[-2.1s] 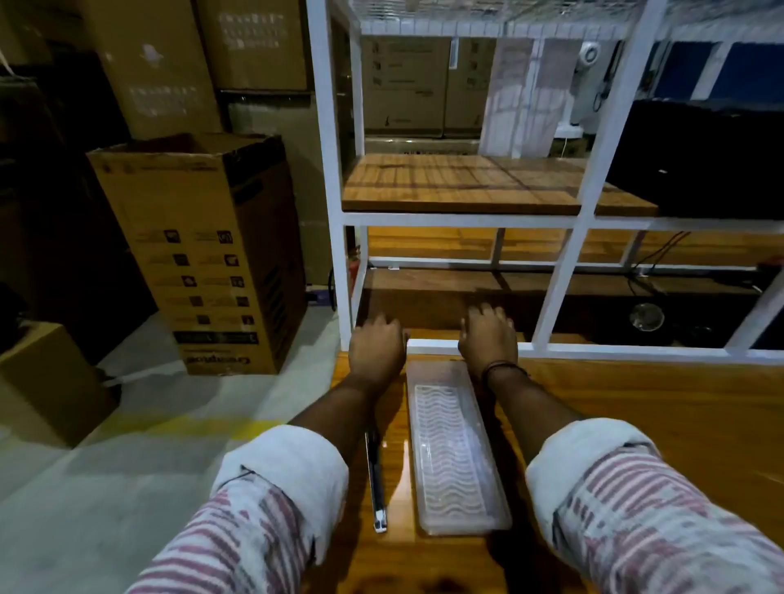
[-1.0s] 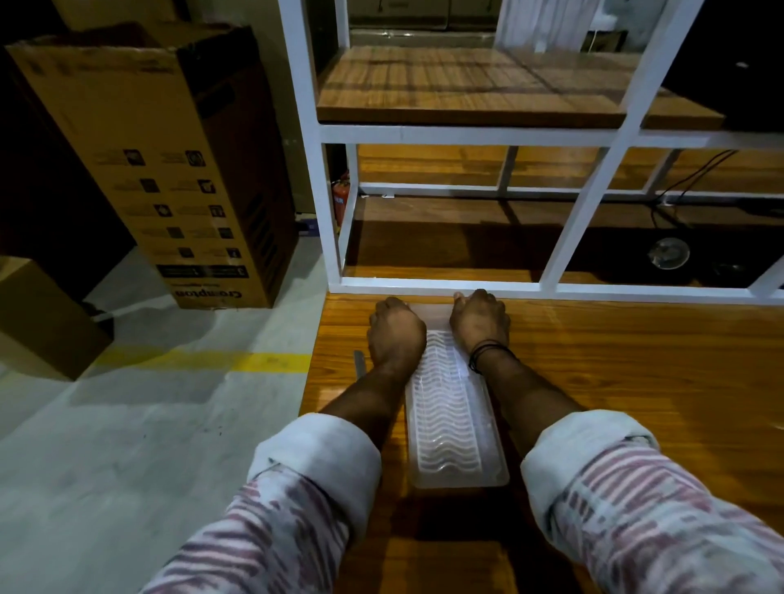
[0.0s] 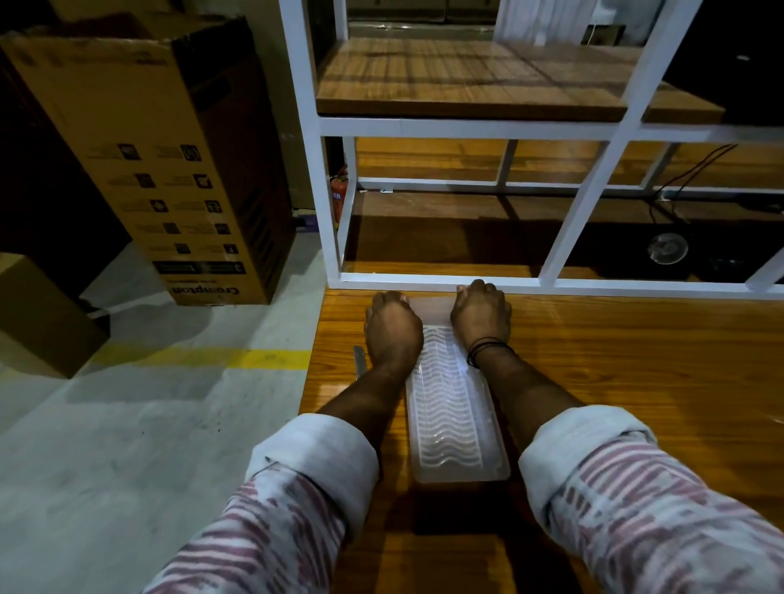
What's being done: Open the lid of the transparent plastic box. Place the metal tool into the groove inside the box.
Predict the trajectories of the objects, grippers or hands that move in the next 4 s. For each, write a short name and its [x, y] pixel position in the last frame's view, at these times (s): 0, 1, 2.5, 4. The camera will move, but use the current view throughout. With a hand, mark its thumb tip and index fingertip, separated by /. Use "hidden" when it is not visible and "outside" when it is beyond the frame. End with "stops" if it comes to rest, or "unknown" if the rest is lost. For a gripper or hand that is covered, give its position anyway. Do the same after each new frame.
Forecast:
left hand: [401, 295]/[398, 297] [413, 315]/[399, 303] [401, 352]/[420, 345] [385, 363]/[384, 360]
right hand: [463, 286]/[473, 289] [390, 482]/[418, 383] [396, 376]/[441, 338] [523, 370]/[528, 359]

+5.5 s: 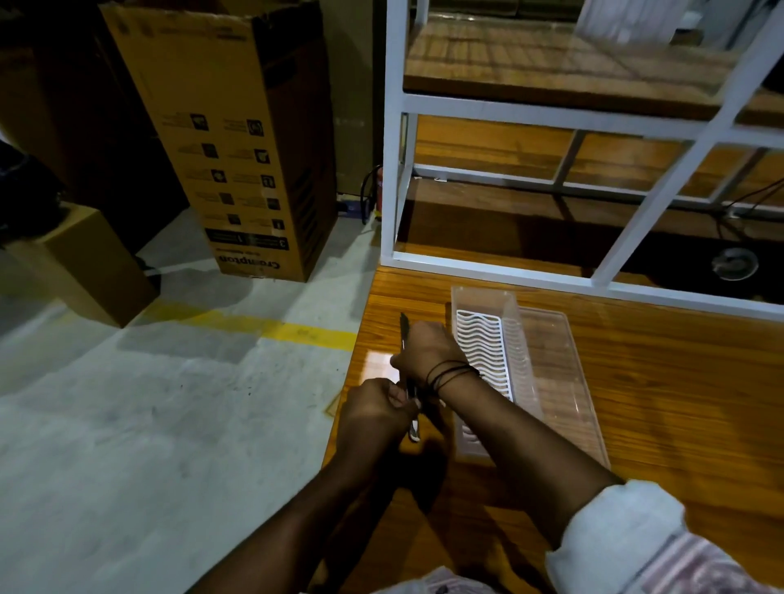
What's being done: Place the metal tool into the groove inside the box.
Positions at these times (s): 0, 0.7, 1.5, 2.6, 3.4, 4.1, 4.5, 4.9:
metal utility knife: [409, 385] [479, 314] [497, 319] [492, 318] [498, 317] [495, 323] [487, 348] [479, 361]
left hand: [416, 394]/[406, 404] [484, 391]/[476, 301] [509, 391]/[495, 301] [510, 386]/[485, 298] [506, 386]/[496, 305] [513, 388]/[505, 319] [478, 368]/[476, 331] [475, 364]/[476, 336]
right hand: [397, 357]/[407, 354] [481, 287]/[475, 290] [495, 303]/[497, 272] [484, 336]/[501, 279] [498, 325]/[486, 307] [493, 337]/[480, 320] [481, 360]/[486, 322] [476, 361]/[473, 348]

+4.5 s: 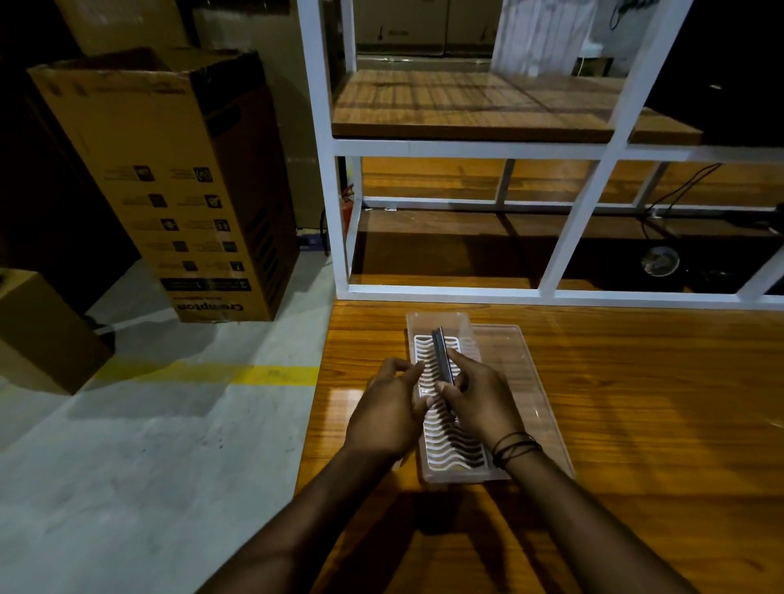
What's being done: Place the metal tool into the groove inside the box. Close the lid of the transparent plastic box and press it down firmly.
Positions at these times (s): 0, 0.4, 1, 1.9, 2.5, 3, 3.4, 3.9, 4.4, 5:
transparent plastic box with hinged lid: [451, 398] [451, 398] [451, 398] [454, 396] [471, 388] [487, 384] [469, 385] [441, 391] [447, 381] [451, 378]
metal utility knife: [445, 370] [440, 383] [443, 387] stops
left hand: [435, 392]/[430, 355] [432, 389]/[431, 361] [428, 390]/[427, 358] [424, 395]/[425, 362] [430, 401]/[436, 360] [432, 400]/[421, 364] [428, 383]/[449, 366] [409, 391]/[413, 366] [420, 397]/[402, 363] [429, 405]/[401, 359]
right hand: [438, 384]/[439, 345] [435, 385]/[432, 372] [438, 393]/[443, 359] [491, 412]/[542, 392] [509, 370]/[504, 358] [454, 379]/[471, 359] [441, 396]/[454, 360] [424, 404]/[442, 360] [430, 399]/[442, 361] [435, 403]/[447, 364]

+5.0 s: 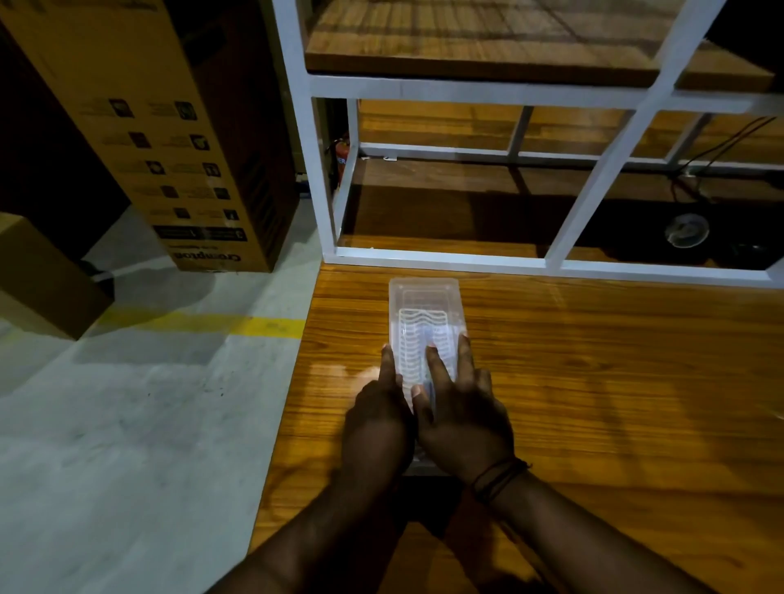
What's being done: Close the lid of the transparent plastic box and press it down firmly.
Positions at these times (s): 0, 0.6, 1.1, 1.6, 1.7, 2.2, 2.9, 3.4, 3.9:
left hand: [411, 388]/[383, 338] [412, 397]/[392, 400] [419, 426]/[408, 414] [419, 430]/[390, 374] [419, 432]/[387, 356] [400, 422]/[398, 314] [394, 416]/[400, 311] [409, 436]/[404, 319] [400, 435]/[404, 319]
right hand: [416, 388]/[434, 345] [436, 387]/[474, 341] [444, 396]/[473, 372] [446, 404]/[478, 383] [445, 407]/[483, 372] [419, 348]/[443, 306] [421, 323]/[442, 289] [427, 349]/[444, 312] [422, 351]/[446, 313]

